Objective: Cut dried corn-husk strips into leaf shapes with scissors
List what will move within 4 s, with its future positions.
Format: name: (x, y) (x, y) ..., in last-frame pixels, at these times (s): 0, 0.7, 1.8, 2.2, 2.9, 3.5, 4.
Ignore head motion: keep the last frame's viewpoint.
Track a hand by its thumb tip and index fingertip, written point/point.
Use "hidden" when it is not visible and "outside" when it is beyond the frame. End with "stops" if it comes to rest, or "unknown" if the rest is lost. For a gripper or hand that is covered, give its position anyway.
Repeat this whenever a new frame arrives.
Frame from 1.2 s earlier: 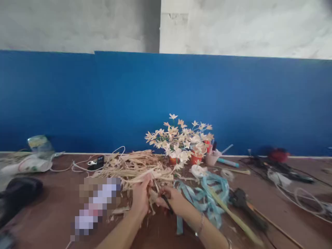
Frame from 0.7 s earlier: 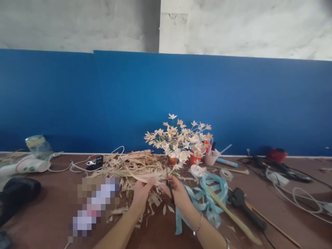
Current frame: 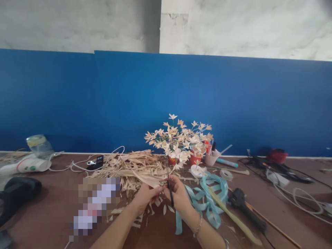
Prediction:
black-handled scissors: (170, 187) (170, 185) (162, 193) (163, 192) (164, 193) (165, 194) (166, 195)
pale dried corn-husk strip: (150, 180) (152, 177) (143, 169) (144, 169) (145, 169) (147, 168) (148, 169)
left hand: (164, 187)/(162, 188) (159, 183)/(160, 187) (151, 173)/(150, 175) (151, 173)/(150, 177) (151, 173)/(151, 177) (151, 172)/(152, 176) (151, 174)/(149, 181)
right hand: (161, 189)/(166, 182) (161, 188)/(166, 181) (156, 201)/(160, 199) (157, 197)/(160, 198) (157, 199)/(163, 199) (159, 201)/(165, 201) (161, 204)/(166, 204)

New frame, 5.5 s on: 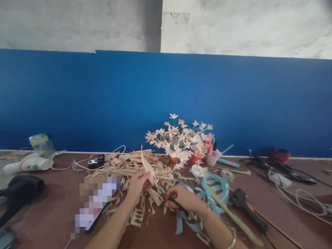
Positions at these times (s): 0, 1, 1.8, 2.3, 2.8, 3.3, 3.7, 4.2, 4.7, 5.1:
black-handled scissors: (169, 198) (168, 195) (167, 194) (166, 195) (166, 195) (172, 194) (174, 195) (180, 198) (181, 200) (179, 198)
pale dried corn-husk strip: (148, 169) (146, 169) (145, 170) (146, 171) (145, 170) (150, 168) (155, 170) (159, 175) (161, 181) (160, 180)
left hand: (152, 173)/(152, 178) (151, 172)/(150, 175) (150, 172)/(150, 175) (150, 174)/(151, 175) (151, 173)/(151, 176) (154, 173)/(153, 178) (158, 177)/(156, 183) (163, 183)/(160, 190) (168, 189)/(167, 186) (167, 189)/(166, 187)
right hand: (165, 205)/(169, 206) (165, 202)/(167, 202) (162, 202)/(166, 200) (161, 202)/(165, 200) (161, 203)/(165, 200) (170, 203)/(171, 202) (172, 205)/(174, 205) (180, 210)/(180, 206) (186, 215)/(184, 210) (185, 212)/(182, 208)

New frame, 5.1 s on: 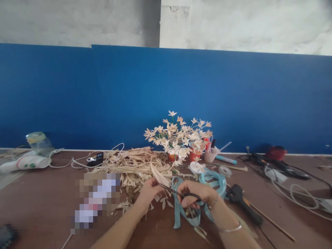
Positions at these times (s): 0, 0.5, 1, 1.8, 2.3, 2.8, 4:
black-handled scissors: (178, 194) (172, 194) (164, 187) (166, 184) (169, 184) (169, 182) (162, 189)
pale dried corn-husk strip: (159, 177) (141, 170) (148, 175) (150, 174) (160, 176) (155, 175) (146, 173)
left hand: (166, 186)/(165, 183) (147, 170)/(146, 173) (154, 174)/(156, 180) (154, 177)/(153, 177) (162, 180)/(160, 179) (161, 176)/(160, 181) (148, 168)/(149, 174)
right hand: (183, 208)/(180, 204) (170, 204)/(171, 203) (154, 189)/(158, 190) (158, 186)/(161, 182) (160, 183)/(162, 184) (161, 183)/(165, 183) (156, 194)/(161, 198)

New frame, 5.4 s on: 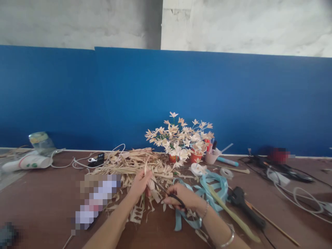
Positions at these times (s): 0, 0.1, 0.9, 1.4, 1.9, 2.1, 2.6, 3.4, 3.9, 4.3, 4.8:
black-handled scissors: (167, 194) (167, 194) (168, 197) (168, 197) (166, 196) (165, 196) (162, 196) (161, 197) (165, 191) (173, 187) (166, 191)
pale dried corn-husk strip: (148, 176) (148, 176) (148, 174) (148, 173) (145, 173) (145, 173) (144, 173) (143, 174) (139, 174) (164, 185) (144, 174)
left hand: (153, 171)/(151, 178) (154, 172)/(151, 179) (152, 169)/(150, 176) (151, 169)/(149, 176) (147, 168)/(147, 171) (147, 168)/(147, 172) (146, 168)/(146, 172) (145, 169)/(146, 176) (143, 168)/(143, 175) (166, 182)/(165, 189) (147, 167)/(146, 175)
right hand: (164, 202)/(171, 205) (164, 202)/(170, 205) (164, 205)/(168, 207) (165, 205)/(168, 207) (161, 205)/(164, 205) (161, 204)/(165, 205) (158, 204)/(162, 205) (154, 203)/(158, 203) (159, 197)/(161, 197) (167, 187)/(166, 184) (159, 194)/(161, 194)

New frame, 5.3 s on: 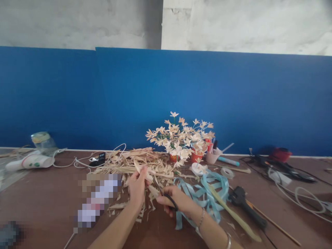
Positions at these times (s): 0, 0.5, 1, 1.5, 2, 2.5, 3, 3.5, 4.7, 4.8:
pale dried corn-husk strip: (144, 173) (142, 172) (146, 174) (144, 173) (144, 173) (146, 174) (146, 174) (146, 174) (150, 178) (150, 178)
left hand: (147, 167)/(148, 172) (145, 166)/(144, 177) (151, 168)/(150, 177) (149, 167)/(148, 174) (148, 167)/(149, 172) (150, 168)/(150, 175) (149, 168)/(151, 171) (150, 167)/(151, 170) (155, 172)/(154, 180) (155, 171)/(154, 180)
right hand: (157, 201)/(162, 203) (162, 197)/(165, 201) (162, 197)/(165, 203) (164, 195)/(167, 199) (160, 202)/(163, 204) (158, 198)/(163, 201) (158, 198)/(163, 201) (157, 199)/(163, 201) (165, 203)/(170, 206) (165, 203)/(169, 205)

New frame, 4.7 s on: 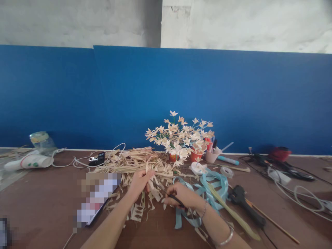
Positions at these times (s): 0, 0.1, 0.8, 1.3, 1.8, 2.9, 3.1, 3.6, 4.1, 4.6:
pale dried corn-husk strip: (149, 177) (149, 177) (148, 175) (148, 174) (148, 175) (147, 173) (146, 173) (144, 172) stops
left hand: (155, 171)/(153, 179) (154, 171)/(153, 179) (152, 169)/(149, 179) (152, 170)/(151, 178) (152, 170)/(151, 179) (152, 168)/(151, 178) (151, 168)/(150, 177) (148, 168)/(148, 174) stops
right hand: (164, 202)/(170, 205) (164, 202)/(168, 204) (164, 205)/(166, 207) (164, 204)/(166, 206) (164, 206)/(166, 207) (165, 203)/(167, 206) (164, 203)/(166, 206) (162, 201)/(164, 204) (161, 201)/(164, 204) (160, 200)/(162, 202)

